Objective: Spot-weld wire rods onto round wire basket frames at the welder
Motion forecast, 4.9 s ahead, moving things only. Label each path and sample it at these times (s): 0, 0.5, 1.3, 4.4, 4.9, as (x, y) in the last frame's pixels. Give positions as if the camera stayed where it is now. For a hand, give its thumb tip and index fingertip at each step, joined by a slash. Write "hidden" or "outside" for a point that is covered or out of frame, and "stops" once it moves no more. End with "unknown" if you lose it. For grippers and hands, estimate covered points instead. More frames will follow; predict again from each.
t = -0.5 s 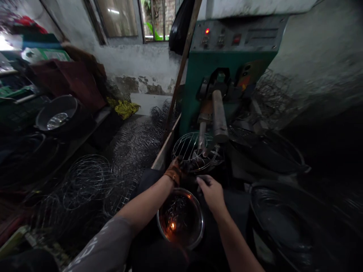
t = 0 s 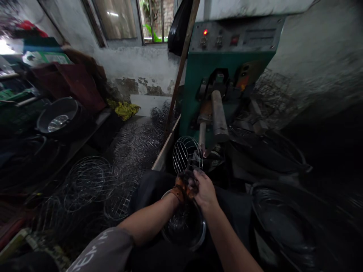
round wire basket frame: (188, 157) (189, 169) (199, 169) (201, 177) (203, 180)
metal pliers: hidden hidden hidden (222, 216) (215, 210)
left hand: (187, 172)/(188, 180) (188, 176)/(187, 175) (191, 176)/(187, 155) (189, 184)/(188, 168) (190, 186)/(190, 171)
right hand: (192, 170)/(195, 171) (203, 167)/(207, 171) (207, 166)/(210, 170) (226, 228)/(219, 220) (216, 210)/(213, 209)

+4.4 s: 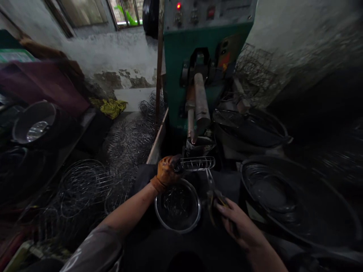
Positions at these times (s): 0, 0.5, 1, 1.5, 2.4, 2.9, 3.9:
round wire basket frame: (194, 163) (196, 166) (197, 165) (194, 157) (193, 148) stops
metal pliers: (214, 196) (207, 192) (207, 190) (202, 179) (199, 170) (198, 169) (191, 169)
left hand: (183, 171)/(181, 157) (184, 173)/(183, 159) (184, 173)/(184, 159) (183, 166)/(181, 151) (181, 158)/(179, 144) (182, 158)/(181, 143) (184, 158)/(181, 144)
right hand: (218, 206)/(213, 200) (207, 191)/(205, 191) (206, 187)/(202, 187) (199, 177)/(198, 176) (196, 169)/(197, 167) (196, 169)/(196, 167) (188, 166)/(189, 167)

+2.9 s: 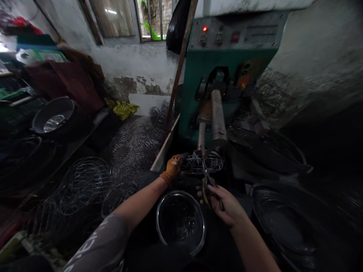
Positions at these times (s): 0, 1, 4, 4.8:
metal pliers: (206, 187) (199, 186) hidden hidden
left hand: (188, 171)/(188, 156) (190, 172)/(189, 156) (182, 173)/(179, 156) unknown
right hand: (203, 187)/(204, 185) (196, 182)/(196, 183) (199, 167)/(200, 169) (211, 167)/(211, 169)

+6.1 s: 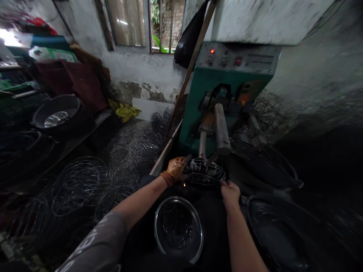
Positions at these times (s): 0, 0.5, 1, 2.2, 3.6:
left hand: (191, 175)/(191, 156) (190, 176)/(187, 155) (193, 177)/(195, 157) (186, 178)/(180, 157) (197, 177)/(198, 158)

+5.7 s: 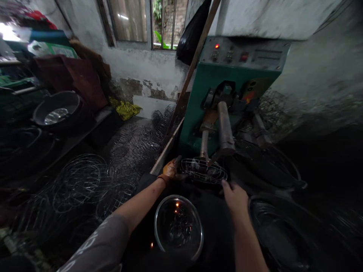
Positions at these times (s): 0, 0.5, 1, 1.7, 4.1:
left hand: (185, 177)/(181, 158) (187, 174)/(186, 158) (191, 172)/(189, 156) (191, 174)/(185, 154) unknown
right hand: (221, 180)/(218, 185) (208, 172)/(208, 174) (212, 172)/(211, 175) (217, 174)/(216, 176) (201, 171)/(201, 172)

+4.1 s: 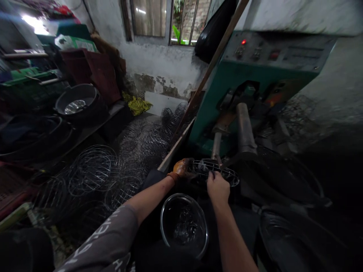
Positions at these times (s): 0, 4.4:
round wire basket frame: (212, 172) (189, 230)
right hand: (211, 173)/(211, 175) (219, 249)/(209, 229)

